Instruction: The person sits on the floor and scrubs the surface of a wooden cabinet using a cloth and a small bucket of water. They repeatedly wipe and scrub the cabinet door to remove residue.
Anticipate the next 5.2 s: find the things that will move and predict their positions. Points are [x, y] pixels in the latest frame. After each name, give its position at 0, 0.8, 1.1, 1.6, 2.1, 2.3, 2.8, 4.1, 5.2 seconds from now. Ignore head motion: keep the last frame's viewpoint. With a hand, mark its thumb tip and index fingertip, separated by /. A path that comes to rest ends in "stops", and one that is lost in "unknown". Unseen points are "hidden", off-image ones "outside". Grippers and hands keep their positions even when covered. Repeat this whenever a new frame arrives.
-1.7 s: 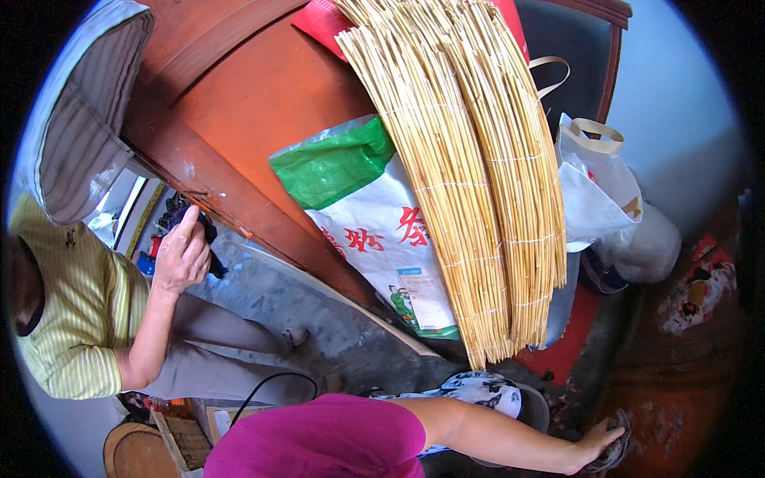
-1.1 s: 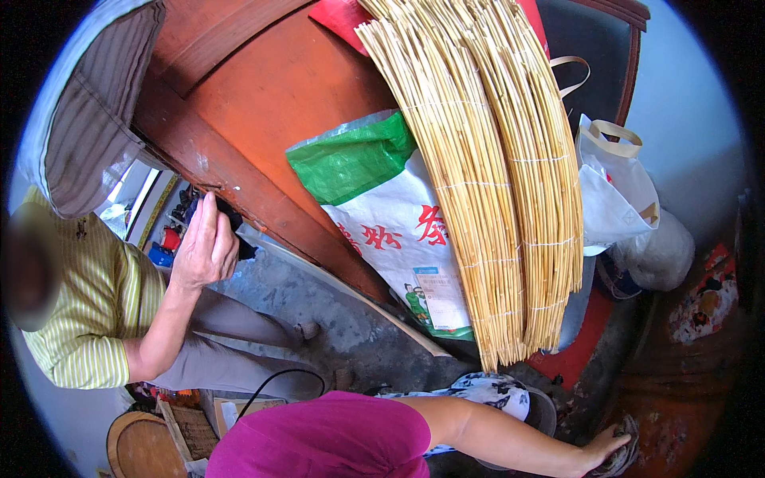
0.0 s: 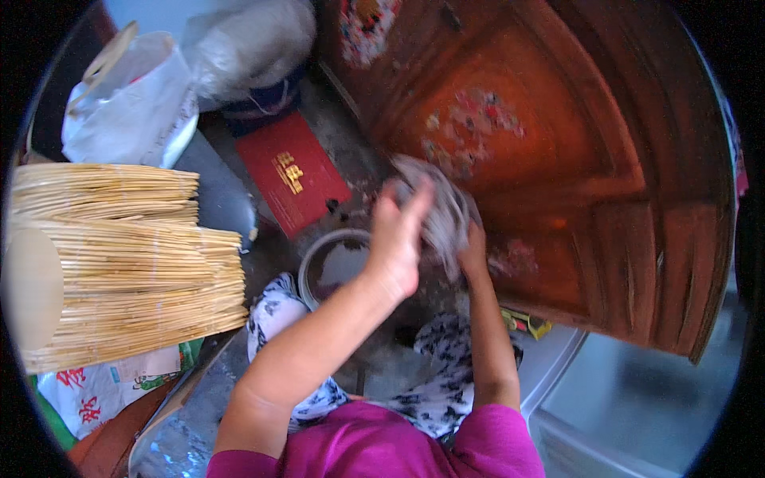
grey cloth rag: [438, 213] [343, 172] [353, 175] [368, 172] [380, 175] [372, 173] [377, 170] [392, 177] [398, 185]
steel wool scrubber: hidden hidden hidden hidden [347, 298] [343, 293] hidden [368, 280] [465, 102]
left hand: [425, 183]/[423, 179] [306, 141]/[334, 129] [314, 144]/[343, 133] [328, 140]/[358, 132] [344, 142]/[367, 132] [337, 142]/[362, 134] [346, 145]/[369, 136] [356, 146]/[383, 138] [374, 161]/[393, 159]
right hand: [449, 220]/[451, 206] [331, 304]/[330, 280] [340, 310]/[340, 290] [350, 320]/[347, 309] [347, 305]/[343, 289] [344, 305]/[348, 278] [353, 307]/[351, 289] [381, 293]/[374, 272] [480, 108]/[468, 87]

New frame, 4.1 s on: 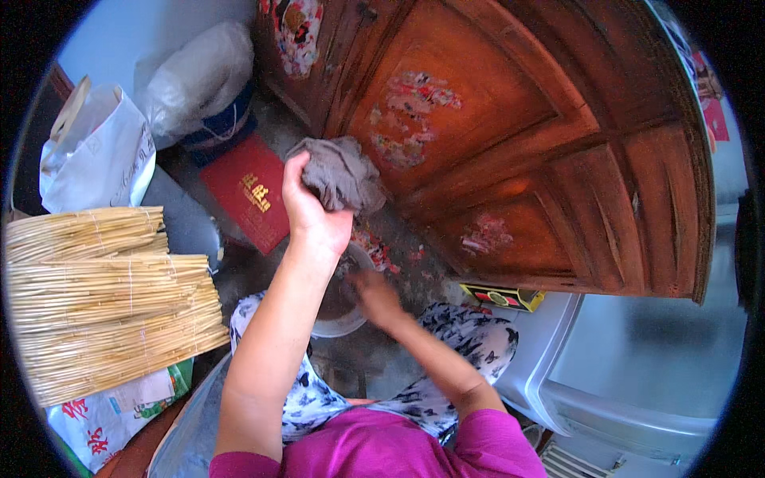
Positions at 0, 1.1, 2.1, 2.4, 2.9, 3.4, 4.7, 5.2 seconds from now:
grey cloth rag: [341, 176] [349, 183] [355, 183] [349, 181] [347, 184] [359, 182] [390, 156] [352, 172]
steel wool scrubber: [349, 284] [402, 89] [405, 87] [442, 112] [410, 93] [407, 94] [476, 213] [478, 217]
left hand: [300, 153]/[325, 140] [322, 164]/[340, 158] [327, 163]/[347, 158] [322, 165]/[342, 160] [322, 167]/[341, 163] [332, 166]/[351, 161] [396, 102]/[366, 89] [370, 130]/[356, 127]
right hand: [364, 295]/[353, 275] [418, 91]/[401, 73] [419, 88]/[403, 71] [450, 118]/[433, 99] [423, 105]/[406, 86] [418, 108]/[402, 91] [465, 213]/[481, 196] [476, 214]/[485, 199]

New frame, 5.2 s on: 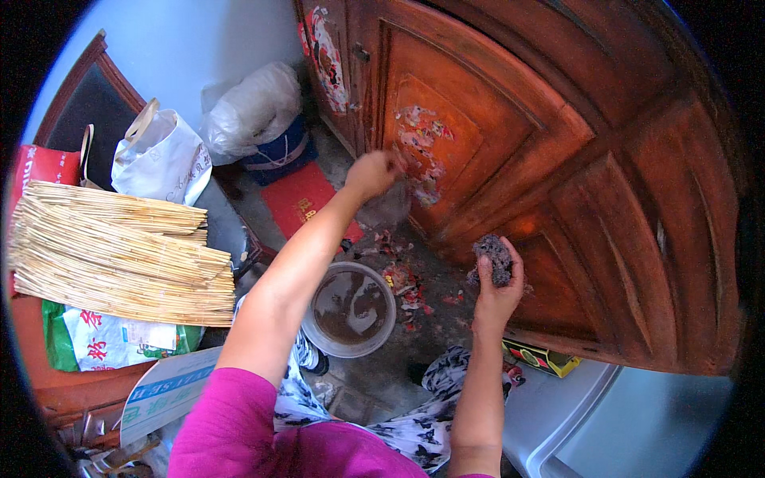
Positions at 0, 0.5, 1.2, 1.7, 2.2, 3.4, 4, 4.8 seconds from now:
grey cloth rag: [385, 206] [425, 185] [433, 185] [412, 190] [425, 180] [411, 159] [409, 173] [369, 237]
steel wool scrubber: [491, 261] [501, 265] [502, 270] [408, 313] [403, 310] [395, 310] [395, 308] [440, 109]
left hand: [404, 167]/[392, 163] [428, 141]/[402, 127] [431, 136]/[414, 128] [407, 148]/[389, 154] [439, 135]/[420, 116] [406, 111]/[393, 109] [403, 123]/[397, 126] [350, 211]/[368, 204]
right hand: [487, 257]/[503, 243] [492, 261]/[508, 246] [494, 267]/[507, 250] [400, 323]/[401, 298] [395, 321]/[398, 296] [390, 319]/[395, 294] [389, 315]/[396, 289] [449, 120]/[430, 101]

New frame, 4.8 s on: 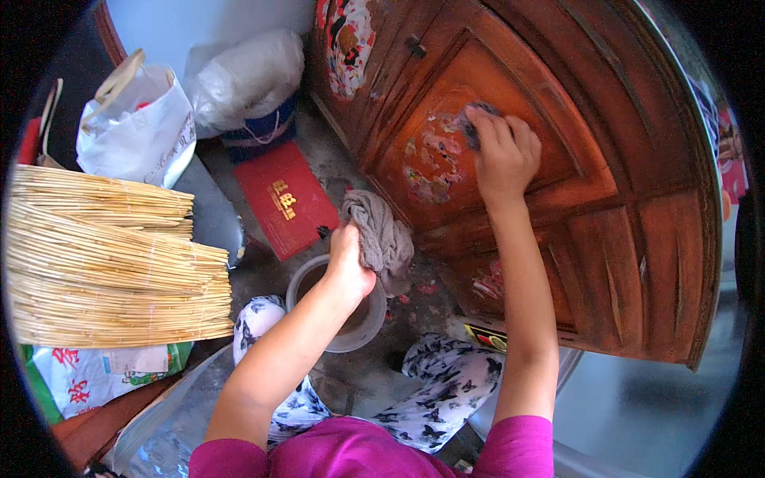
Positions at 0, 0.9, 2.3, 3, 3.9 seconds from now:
steel wool scrubber: [476, 123] [465, 152] [427, 144] [400, 168] [457, 140]
left hand: [362, 208]/[380, 202] [358, 205]/[370, 201] [356, 201]/[376, 199] [350, 204]/[369, 201] [342, 200]/[362, 195]
right hand: [480, 134]/[469, 113] [476, 155]/[466, 139] [437, 150]/[428, 137] [408, 165]/[402, 158] [467, 150]/[453, 129]

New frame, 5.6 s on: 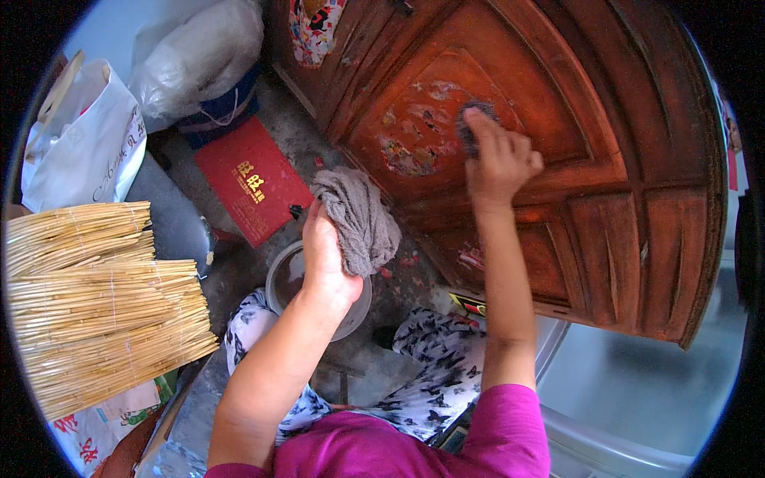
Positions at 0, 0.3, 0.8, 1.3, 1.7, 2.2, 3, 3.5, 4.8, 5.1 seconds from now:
grey cloth rag: [360, 219] [356, 220] [366, 223] [355, 219] [363, 219] [350, 217] [345, 215] [344, 216] [344, 218] [351, 216]
steel wool scrubber: [473, 124] [466, 145] [469, 131] [410, 94] [432, 94] [488, 103] [393, 182] [395, 160] [438, 156] [434, 151]
left hand: [333, 191]/[349, 181] [322, 194]/[344, 181] [337, 194]/[361, 183] [324, 191]/[347, 181] [333, 191]/[356, 181] [327, 188]/[340, 178] [309, 189]/[332, 178] [317, 190]/[332, 178] [312, 192]/[335, 179] [322, 187]/[335, 176]
right hand: [488, 139]/[471, 113] [482, 163]/[470, 133] [481, 142]/[472, 124] [422, 101]/[406, 83] [449, 102]/[431, 80] [504, 123]/[487, 91] [395, 187]/[389, 180] [394, 175]/[387, 167] [446, 165]/[438, 154] [448, 158]/[433, 141]

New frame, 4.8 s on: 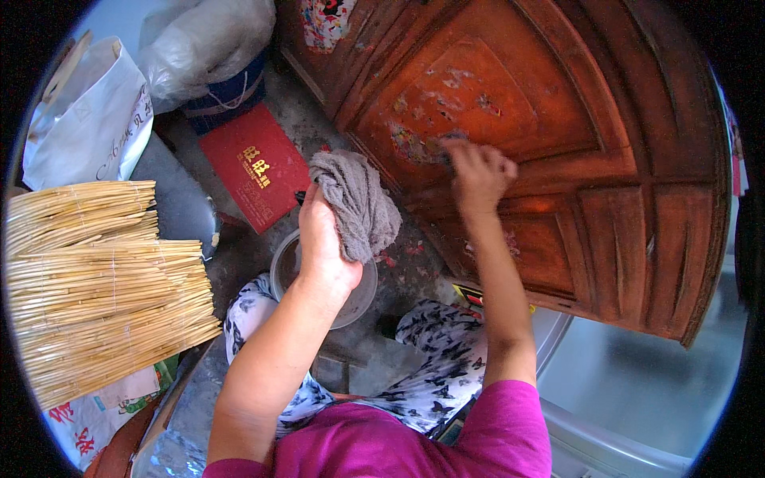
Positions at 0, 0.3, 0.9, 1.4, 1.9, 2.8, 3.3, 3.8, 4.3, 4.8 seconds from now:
grey cloth rag: [357, 203] [365, 202] [347, 197] [342, 199] [345, 202] [344, 205] [346, 207] [356, 207] [358, 208] [366, 207]
steel wool scrubber: [452, 147] [449, 142] [421, 191] [481, 242] [471, 235] [455, 244] [486, 258] [468, 248] [476, 241] [525, 249]
left hand: [326, 176]/[349, 163] [337, 171]/[350, 161] [324, 172]/[348, 160] [329, 170]/[356, 164] [331, 179]/[357, 173] [328, 177]/[352, 167] [333, 182]/[358, 175] [346, 176]/[371, 171] [345, 176]/[371, 171] [358, 179]/[381, 175]
right hand: [460, 157]/[452, 145] [462, 150]/[448, 132] [420, 211]/[430, 181] [482, 229]/[487, 234] [478, 231]/[473, 235] [473, 234]/[471, 236] [497, 253]/[494, 258] [487, 247]/[479, 244] [499, 238]/[495, 231] [514, 248]/[534, 241]

